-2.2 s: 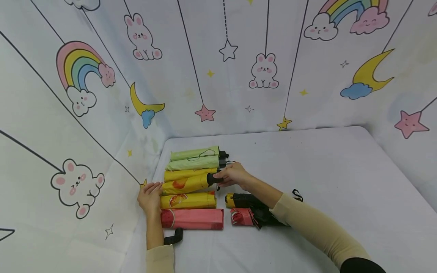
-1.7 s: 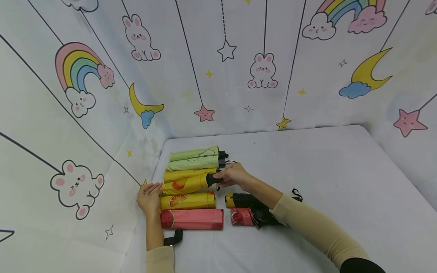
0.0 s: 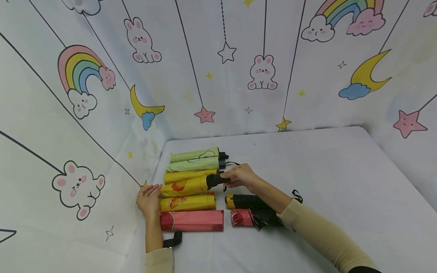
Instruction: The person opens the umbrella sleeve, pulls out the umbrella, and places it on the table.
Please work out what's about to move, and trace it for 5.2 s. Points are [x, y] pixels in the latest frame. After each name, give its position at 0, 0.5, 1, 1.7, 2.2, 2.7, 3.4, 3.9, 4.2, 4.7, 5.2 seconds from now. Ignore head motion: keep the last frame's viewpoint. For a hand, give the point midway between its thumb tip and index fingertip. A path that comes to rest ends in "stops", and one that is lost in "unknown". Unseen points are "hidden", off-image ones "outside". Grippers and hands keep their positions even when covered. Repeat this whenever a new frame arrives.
black and yellow folded umbrella: [216, 180] [217, 179] [219, 179] [222, 178] [224, 179] [225, 179] [228, 178] [231, 179] [232, 179] [235, 179] [238, 179]
right hand: [223, 176] [226, 176] [230, 176] [236, 175] [238, 175] [241, 175] [248, 174] [253, 173] [256, 174] [262, 174] [268, 175]

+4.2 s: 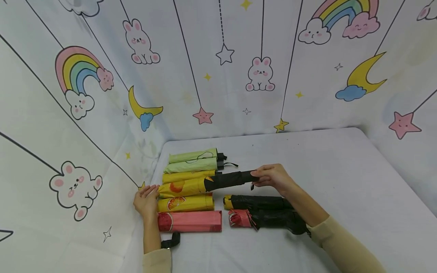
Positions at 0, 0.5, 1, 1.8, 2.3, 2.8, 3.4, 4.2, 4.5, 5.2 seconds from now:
black and yellow folded umbrella: [230, 180] [235, 181] [237, 182] [241, 183] [247, 181] [256, 185] [252, 188] [247, 187] stops
left hand: [154, 188] [154, 189] [153, 189] [152, 189] [152, 189] [153, 189] [153, 189] [155, 180] [158, 176] [162, 173]
right hand: [254, 175] [260, 175] [265, 176] [277, 177] [285, 178] [292, 183] [287, 190] [267, 173] [256, 170] [234, 170]

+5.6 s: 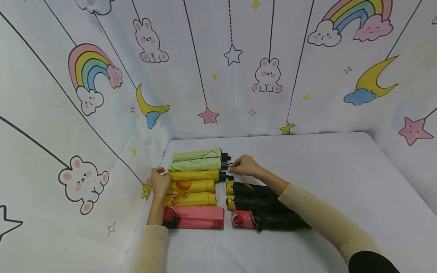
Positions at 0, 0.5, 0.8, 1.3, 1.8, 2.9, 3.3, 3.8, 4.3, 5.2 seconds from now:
black and yellow folded umbrella: [225, 177] [225, 177] [223, 176] [223, 175] [222, 175] [217, 170] [218, 169] [219, 168] [221, 167] [225, 165]
left hand: [166, 172] [164, 174] [164, 175] [163, 176] [163, 176] [160, 178] stops
right hand: [231, 171] [226, 173] [224, 176] [223, 178] [224, 176] [217, 169] [217, 168] [221, 165] [226, 165] [236, 161]

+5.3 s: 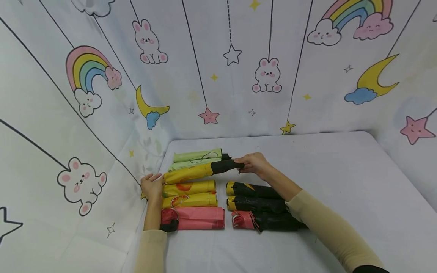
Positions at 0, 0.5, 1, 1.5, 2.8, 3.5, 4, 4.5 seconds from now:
black and yellow folded umbrella: [225, 166] [228, 166] [230, 166] [232, 166] [237, 168] [246, 168] [255, 169] [265, 173]
right hand: [237, 161] [240, 160] [244, 160] [246, 159] [259, 160] [271, 160] [281, 163] [290, 167]

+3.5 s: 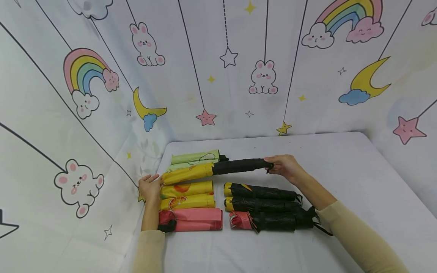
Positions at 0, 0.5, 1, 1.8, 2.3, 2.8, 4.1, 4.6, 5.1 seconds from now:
black and yellow folded umbrella: [242, 165] [252, 165] [264, 169] [263, 180] [248, 177] stops
left hand: [156, 178] [156, 178] [156, 177] [156, 177] [157, 172] [161, 168] [165, 165] stops
right hand: [267, 160] [278, 163] [287, 167] [289, 177] [286, 176] [272, 170] [232, 162] [226, 168] [224, 168]

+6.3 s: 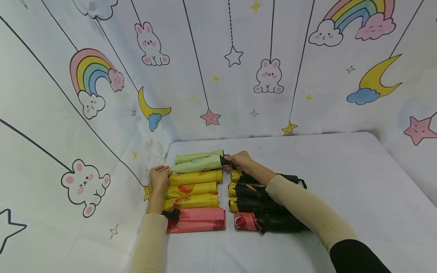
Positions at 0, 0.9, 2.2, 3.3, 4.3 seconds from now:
black folded umbrella: [225, 161] [227, 159] [231, 159] [234, 157] [238, 157]
right hand: [228, 158] [232, 156] [239, 155] [245, 153] [253, 152]

